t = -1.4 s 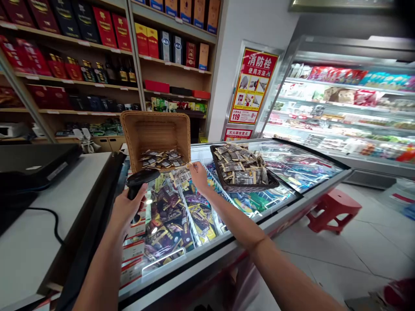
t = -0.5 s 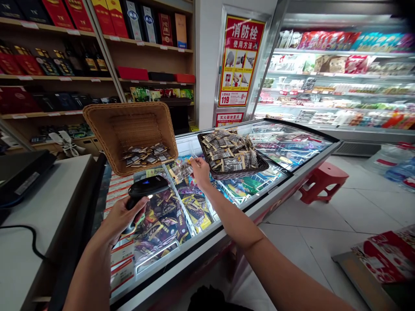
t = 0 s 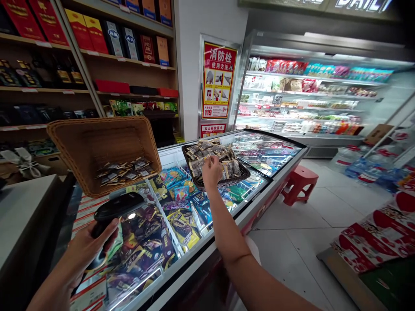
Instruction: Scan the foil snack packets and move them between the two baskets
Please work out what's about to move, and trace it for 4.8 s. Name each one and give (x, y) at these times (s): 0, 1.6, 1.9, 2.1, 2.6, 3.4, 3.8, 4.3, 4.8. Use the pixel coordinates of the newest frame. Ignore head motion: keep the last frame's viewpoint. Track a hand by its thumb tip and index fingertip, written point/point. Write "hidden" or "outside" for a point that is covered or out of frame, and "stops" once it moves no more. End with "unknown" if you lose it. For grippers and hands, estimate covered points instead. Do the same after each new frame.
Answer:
black handheld barcode scanner: (117, 209) (85, 210) (91, 209) (95, 207) (104, 207) (122, 210) (113, 209) (114, 208) (126, 212)
foil snack packet: hidden (151, 177) (160, 189) (160, 189) (167, 193) (163, 188) (168, 181) (166, 181) (173, 181)
left hand: (126, 219)/(112, 240) (101, 211)/(96, 225) unknown
right hand: (208, 158)/(207, 158) (147, 187)/(155, 181) (152, 188)/(159, 187) (154, 186)/(162, 187) (165, 173)/(165, 183) (158, 179)/(164, 182) (165, 173)/(169, 178) (161, 184)/(165, 181) (176, 180)/(166, 176)

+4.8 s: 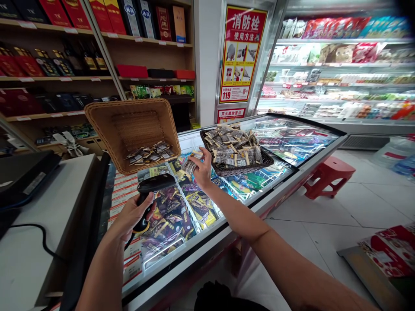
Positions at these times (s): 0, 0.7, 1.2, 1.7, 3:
black handheld barcode scanner: (153, 187) (142, 182) (130, 184) (117, 186) (145, 189)
foil snack packet: (191, 163) (217, 138) hidden hidden hidden
left hand: (161, 195)/(150, 207) (150, 194)/(144, 201) unknown
right hand: (194, 162)/(185, 158) (218, 144)/(213, 136) (170, 154)/(169, 154) (156, 153)/(152, 154) (186, 164)/(191, 169)

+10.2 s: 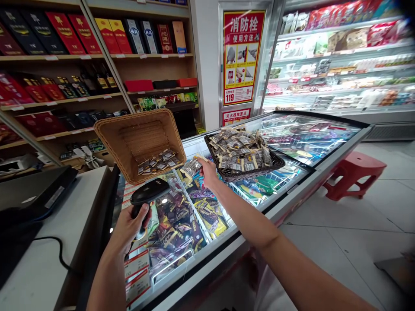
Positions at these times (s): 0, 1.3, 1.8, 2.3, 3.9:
black handheld barcode scanner: (148, 193) hidden (126, 195) (126, 194) (147, 192)
foil snack packet: hidden hidden hidden (163, 163) (187, 170)
right hand: (196, 158)/(200, 162) (173, 168)/(172, 166) (163, 174)/(160, 172) (167, 166)/(169, 170) (189, 161)/(194, 166)

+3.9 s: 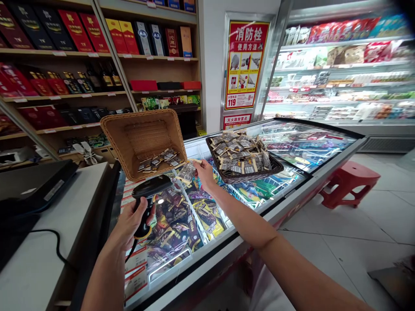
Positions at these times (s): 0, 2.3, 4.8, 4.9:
black handheld barcode scanner: (150, 188) (137, 188) hidden (125, 190)
left hand: (148, 196)/(151, 208) (144, 190)/(143, 202) unknown
right hand: (191, 160)/(195, 166) (182, 175)/(188, 164) (168, 161)/(168, 157) (169, 160)/(169, 156)

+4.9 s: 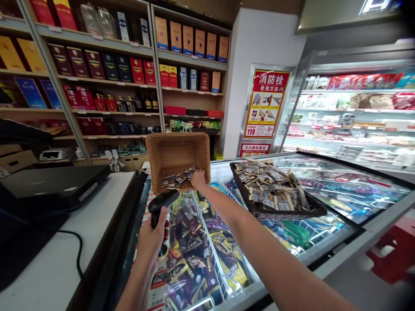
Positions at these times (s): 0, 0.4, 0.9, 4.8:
black handheld barcode scanner: (161, 203) (164, 203) (185, 205) (189, 205)
left hand: (170, 206)/(165, 223) (173, 207)/(167, 223) (190, 212)/(182, 226) (196, 214)/(187, 225)

